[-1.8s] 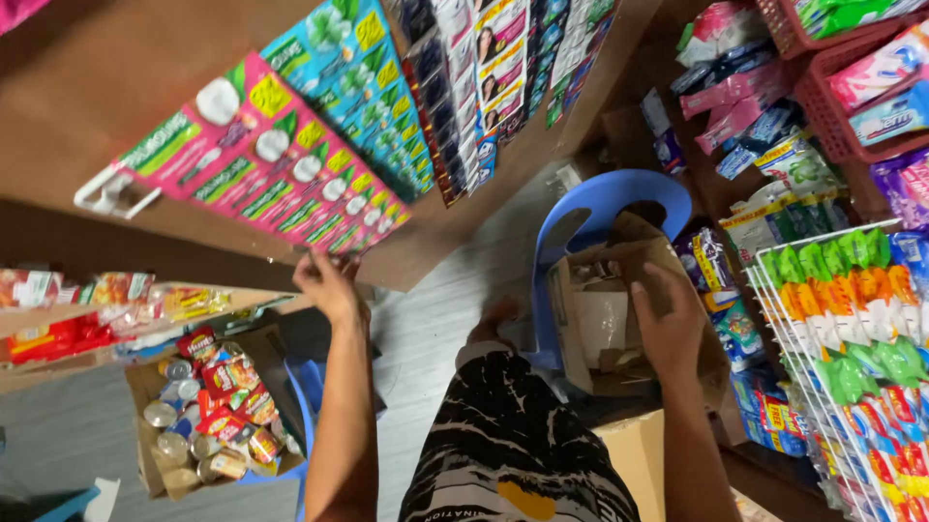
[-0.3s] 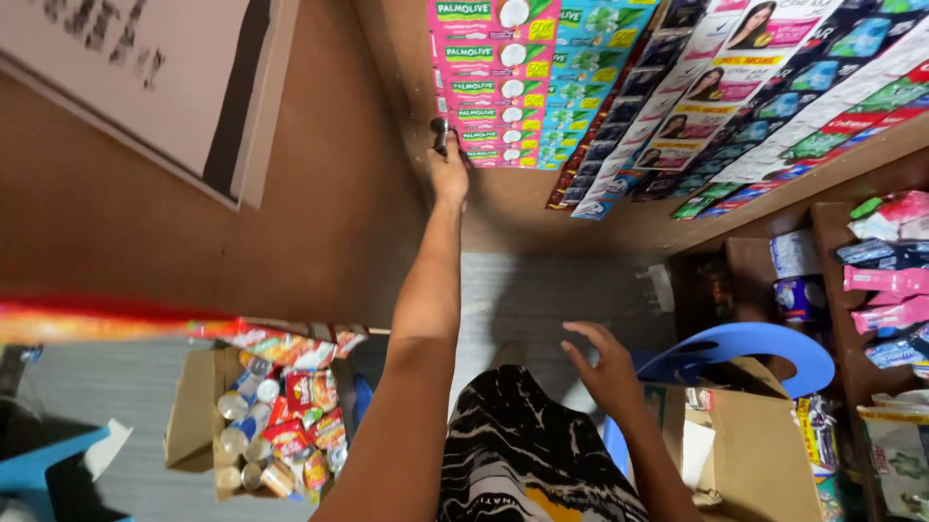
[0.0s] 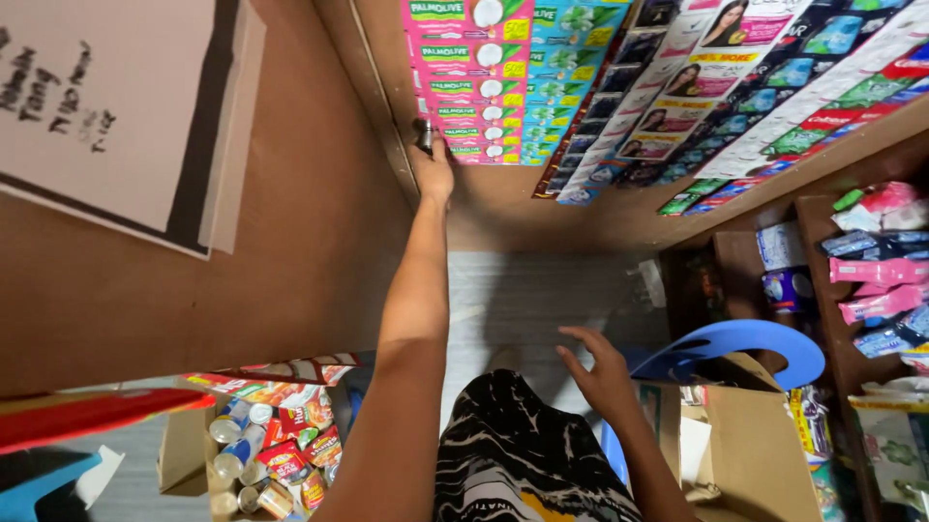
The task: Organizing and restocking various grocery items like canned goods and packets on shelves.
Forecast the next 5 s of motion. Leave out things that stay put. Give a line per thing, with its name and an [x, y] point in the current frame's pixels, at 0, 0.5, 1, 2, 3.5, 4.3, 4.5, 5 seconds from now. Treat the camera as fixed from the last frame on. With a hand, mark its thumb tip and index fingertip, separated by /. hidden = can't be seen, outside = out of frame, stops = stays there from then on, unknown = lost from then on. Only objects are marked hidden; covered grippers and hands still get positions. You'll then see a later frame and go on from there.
brown door with hanging sachet strips: [595, 101] [644, 132] stops
white soap packet with blue logo: hidden [119, 213] [119, 213] [93, 153] [460, 462] outside outside [728, 497]
white soap packet: hidden [190, 211] [190, 211] [182, 134] [409, 402] [592, 501] [610, 486] [609, 409]
left hand: [437, 132]/[430, 132] [488, 242]/[493, 243] [313, 340]/[310, 334] [212, 160]/[175, 133] [435, 383]/[462, 367] [627, 477]/[631, 483] [640, 486]/[656, 471] [660, 430]/[668, 420]
right hand: [560, 350]/[562, 330] [530, 349]/[530, 331] [399, 380]/[395, 362] [314, 365]/[314, 346] [446, 415]/[467, 383] outside outside [674, 466]/[699, 457]

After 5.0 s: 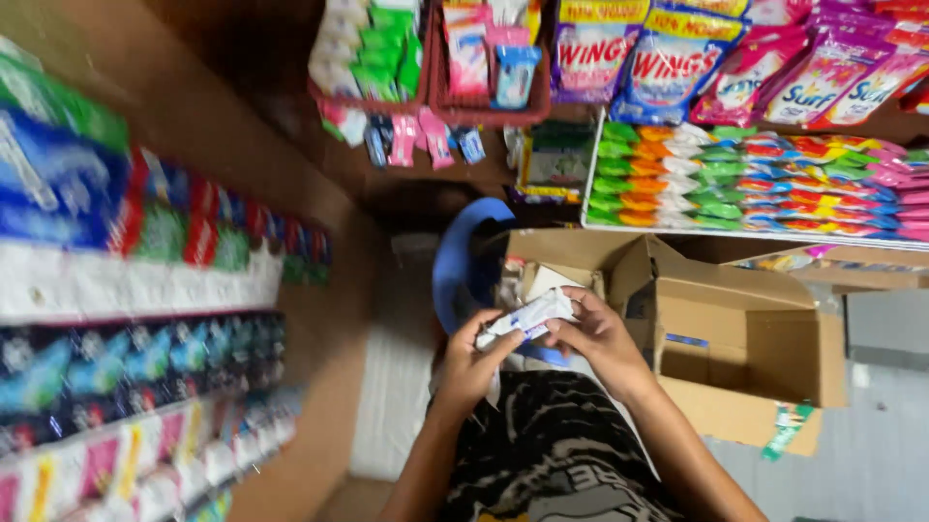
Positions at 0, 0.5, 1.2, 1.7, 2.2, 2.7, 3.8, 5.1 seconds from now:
white soap packet with blue logo: [527, 316] [403, 254] [293, 162] hidden hidden hidden hidden hidden
white soap packet: [491, 377] [338, 347] [276, 371] [287, 267] hidden hidden hidden hidden
left hand: [516, 332]/[511, 319] [394, 310]/[361, 274] [305, 335]/[274, 313] [307, 240]/[270, 226] [373, 80]/[369, 67] [402, 78]/[403, 28] [393, 319]/[379, 290] outside
right hand: [554, 324]/[550, 296] [439, 255]/[443, 216] [326, 176]/[295, 141] [404, 277]/[394, 247] [517, 296]/[516, 267] [501, 307]/[503, 275] [460, 365]/[456, 336] outside

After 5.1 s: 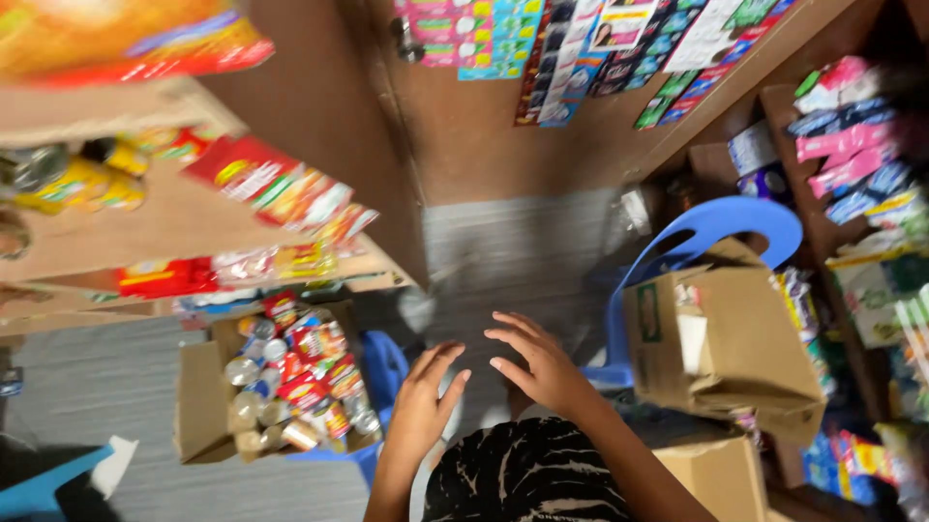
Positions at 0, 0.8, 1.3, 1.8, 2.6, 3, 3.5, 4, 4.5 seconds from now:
blue and yellow Angel milk can: [244, 368] [244, 368] [244, 368] [244, 368] [244, 368] [251, 330] [273, 313] [277, 313] [231, 355]
left hand: [465, 371]/[460, 345] [331, 436]/[322, 403] [253, 437]/[252, 408] [239, 416]/[243, 390] [238, 404]/[244, 383] [249, 342]/[250, 326] [287, 341]/[272, 311] [286, 342]/[272, 309] [231, 375]/[212, 337]
right hand: [495, 362]/[488, 332] [392, 419]/[388, 384] [350, 420]/[350, 387] [296, 449]/[308, 417] [287, 429]/[297, 403] [276, 406]/[286, 386] [254, 422]/[271, 401] [242, 433]/[258, 412] [220, 484]/[232, 458]

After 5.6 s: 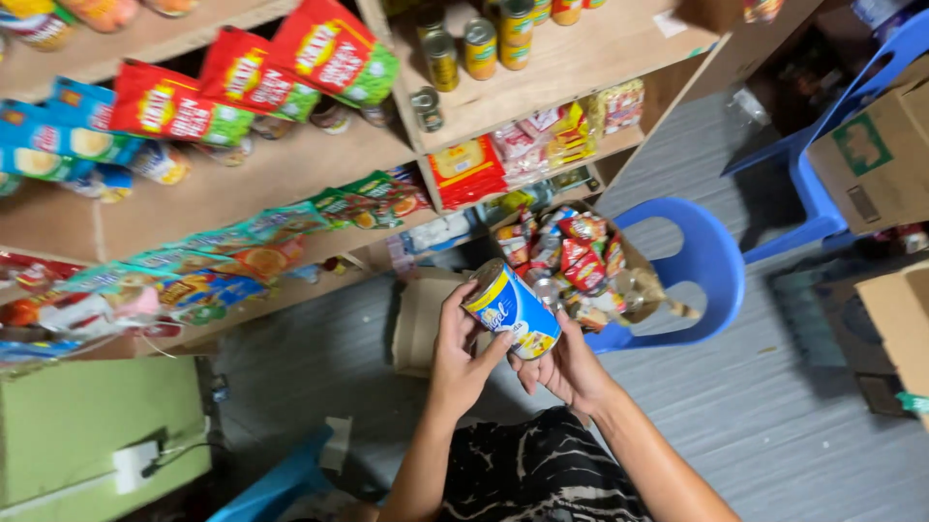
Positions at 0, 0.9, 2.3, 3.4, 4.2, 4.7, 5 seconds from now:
blue and yellow Angel milk can: [511, 309] [149, 183] [132, 168] [157, 151] stops
blue and white milk can: [550, 291] [550, 291] [550, 291] [550, 291] [550, 291] [544, 251] [554, 249]
left hand: [511, 337]/[479, 282] [195, 198]/[124, 179] [176, 185]/[98, 174] [202, 172]/[151, 157] [455, 270]/[450, 250] [471, 248]/[463, 235] [450, 247]/[443, 232]
right hand: [565, 308]/[514, 332] [382, 304]/[378, 285] [375, 319]/[370, 301] [413, 324]/[411, 306] [555, 281]/[564, 280] [530, 257]/[565, 262] [541, 258]/[573, 254]

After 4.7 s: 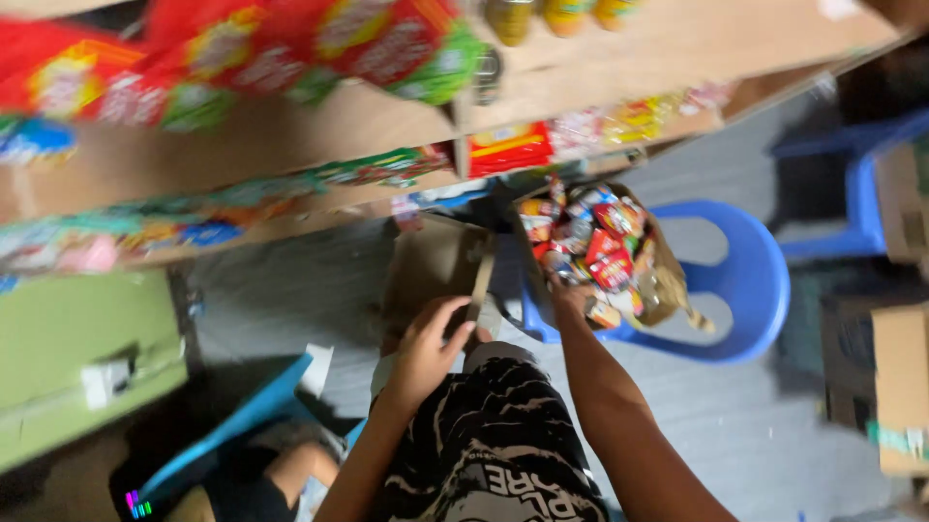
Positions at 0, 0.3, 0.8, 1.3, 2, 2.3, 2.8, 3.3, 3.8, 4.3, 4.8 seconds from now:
blue and white milk can: [559, 270] [576, 267] [511, 286] [218, 282] [153, 158] [143, 159] [134, 163] [161, 168] [151, 164] [140, 175] [135, 170]
left hand: [464, 319]/[457, 296] [437, 317]/[431, 293] [285, 301]/[255, 278] [244, 313]/[171, 251] [199, 175]/[117, 137] [103, 187]/[20, 156] [23, 158]/[9, 149] [28, 184]/[31, 170] [15, 109]/[17, 110] [56, 92]/[52, 92] [88, 101]/[77, 99]
right hand: [541, 266]/[581, 273] [554, 268]/[592, 266] [511, 311]/[541, 273] [215, 316]/[205, 234] [165, 190]/[175, 141] [163, 188]/[168, 136] [158, 196]/[157, 130] [171, 208]/[165, 154] [167, 208]/[178, 167] [167, 214]/[169, 178] [163, 211]/[177, 170]

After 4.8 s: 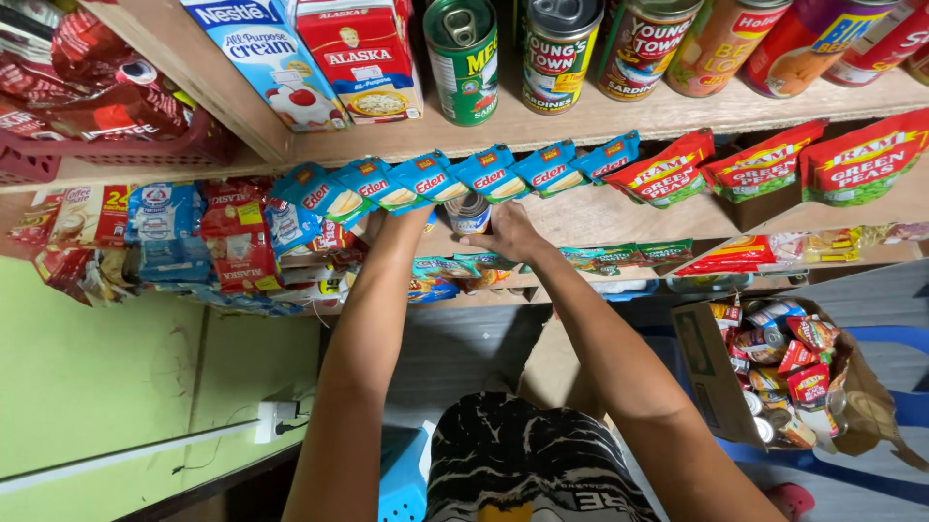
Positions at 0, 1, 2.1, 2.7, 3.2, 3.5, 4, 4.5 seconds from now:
blue and white milk can: [467, 213] [468, 205] [473, 188] stops
slim purple-labelled can: hidden hidden hidden hidden [751, 347] [777, 362] outside outside
left hand: [451, 167]/[437, 166] [472, 224]/[454, 186] [701, 376]/[708, 345] [719, 377]/[712, 349] [726, 383]/[714, 356] [745, 379]/[735, 351] outside outside
right hand: [463, 244]/[472, 218] [470, 232]/[477, 196] [713, 408]/[717, 395] [722, 355]/[746, 324] [735, 350]/[739, 342] [783, 376]/[792, 351] outside outside

